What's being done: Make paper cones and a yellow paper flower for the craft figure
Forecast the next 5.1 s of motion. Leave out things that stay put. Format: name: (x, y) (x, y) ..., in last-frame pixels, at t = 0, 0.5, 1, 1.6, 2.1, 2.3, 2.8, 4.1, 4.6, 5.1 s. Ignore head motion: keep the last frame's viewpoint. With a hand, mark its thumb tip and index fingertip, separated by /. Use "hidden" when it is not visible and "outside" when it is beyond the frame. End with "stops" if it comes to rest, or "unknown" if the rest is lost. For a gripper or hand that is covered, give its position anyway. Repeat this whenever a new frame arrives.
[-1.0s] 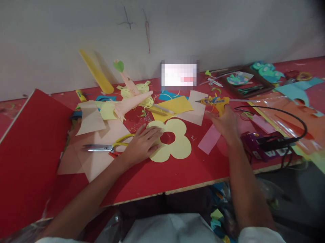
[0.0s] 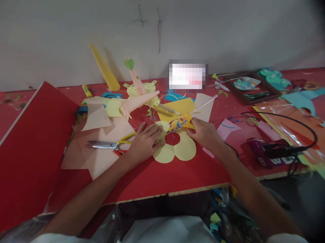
yellow hot glue gun: (183, 122) (189, 122) (190, 122) (198, 125) (199, 128) (200, 129) (199, 134) (181, 135) (180, 129) (180, 127)
left hand: (163, 141)/(165, 131) (162, 141)/(165, 130) (162, 141)/(165, 131) (162, 140)/(165, 130) (162, 140)/(165, 129) (163, 141)/(165, 129) (167, 148)/(165, 130) unknown
right hand: (189, 129)/(189, 125) (197, 128)/(195, 125) (193, 127)/(198, 124) (207, 131)/(205, 130) (201, 134)/(207, 131) (204, 134)/(207, 132) (208, 137)/(206, 137) (188, 137)/(187, 134) (186, 133)/(186, 131) (188, 131)/(187, 128)

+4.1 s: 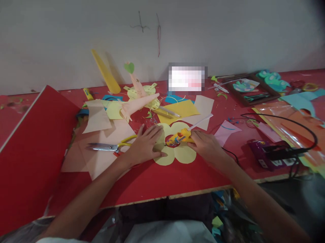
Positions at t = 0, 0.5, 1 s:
yellow hot glue gun: (181, 137) (180, 131) (180, 129)

